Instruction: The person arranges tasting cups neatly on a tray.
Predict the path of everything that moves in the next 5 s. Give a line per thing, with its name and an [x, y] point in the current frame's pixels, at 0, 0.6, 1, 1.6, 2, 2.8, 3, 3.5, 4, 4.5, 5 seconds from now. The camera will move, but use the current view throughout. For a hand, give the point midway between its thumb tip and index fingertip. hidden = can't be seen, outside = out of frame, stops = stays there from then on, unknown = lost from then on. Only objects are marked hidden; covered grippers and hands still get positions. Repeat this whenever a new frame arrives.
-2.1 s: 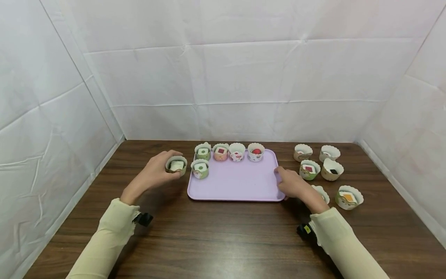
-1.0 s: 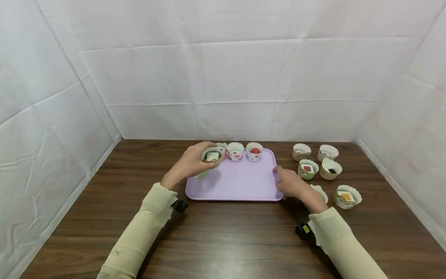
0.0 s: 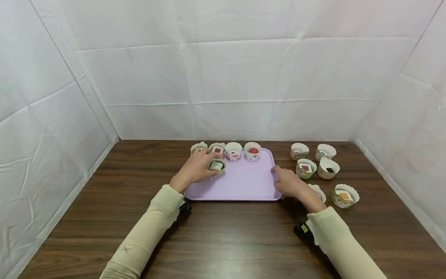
left hand: [223, 164] [223, 163] [213, 158] [193, 170] [192, 172] [193, 176] stops
right hand: [274, 176] [274, 176] [274, 175] [273, 175] [274, 175] [273, 175] [274, 171] [289, 158] [311, 164] [329, 183] [336, 194]

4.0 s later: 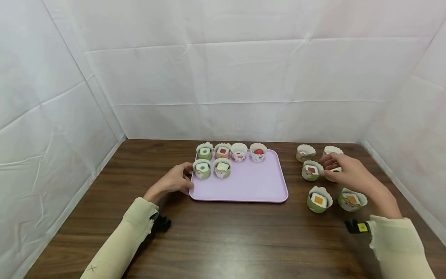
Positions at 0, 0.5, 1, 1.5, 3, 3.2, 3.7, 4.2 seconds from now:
green paper cup with orange-topped sushi: [352, 200] [352, 200] [352, 200] [350, 200] [348, 190] [345, 187] [336, 180] [313, 171]
right hand: [317, 166] [336, 185] [343, 197] [342, 197] [340, 186] [337, 183] [327, 176] [305, 168]

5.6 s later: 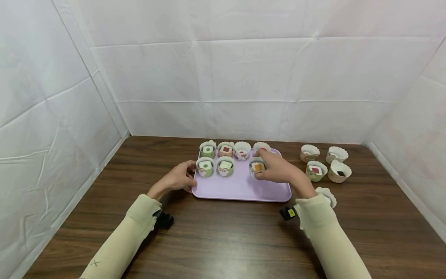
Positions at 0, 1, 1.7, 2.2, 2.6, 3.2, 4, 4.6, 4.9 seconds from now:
green paper cup with orange-topped sushi: [257, 167] [245, 168] stops
right hand: [255, 165] [245, 165] [247, 166] [247, 166] [248, 166] [260, 158] [301, 169] [317, 191] [316, 196]

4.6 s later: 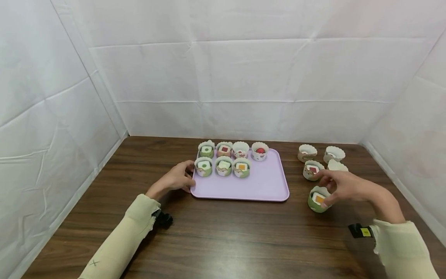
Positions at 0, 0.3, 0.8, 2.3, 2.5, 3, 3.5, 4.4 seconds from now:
green paper cup with orange-topped sushi: [319, 199] [319, 199] [320, 200] [321, 194] [320, 193] [315, 190] [312, 188] [299, 174]
right hand: [315, 190] [314, 195] [314, 198] [315, 192] [314, 191] [311, 184] [306, 182] [294, 173]

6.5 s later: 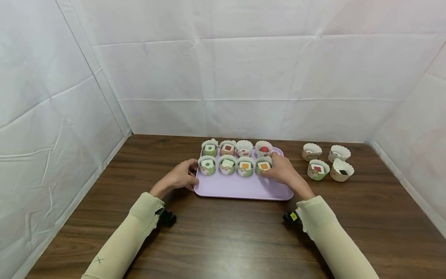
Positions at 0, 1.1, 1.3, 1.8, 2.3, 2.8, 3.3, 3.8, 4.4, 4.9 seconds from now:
right hand: [265, 166] [272, 161] [277, 159] [308, 157] [336, 157] [338, 161] [338, 163] [338, 164] stops

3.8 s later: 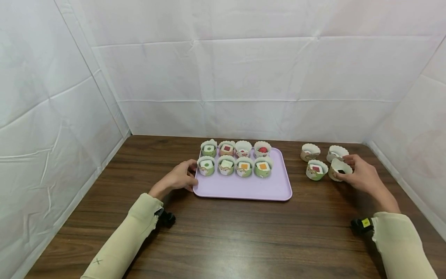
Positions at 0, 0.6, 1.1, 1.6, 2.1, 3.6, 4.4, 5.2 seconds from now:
paper cup with dark-topped sushi: [340, 170] [339, 170] [340, 170] [342, 169] [344, 166] [289, 167] [246, 177] [214, 181]
right hand: [337, 164] [336, 166] [337, 167] [341, 166] [341, 164] [288, 166] [245, 176] [215, 180]

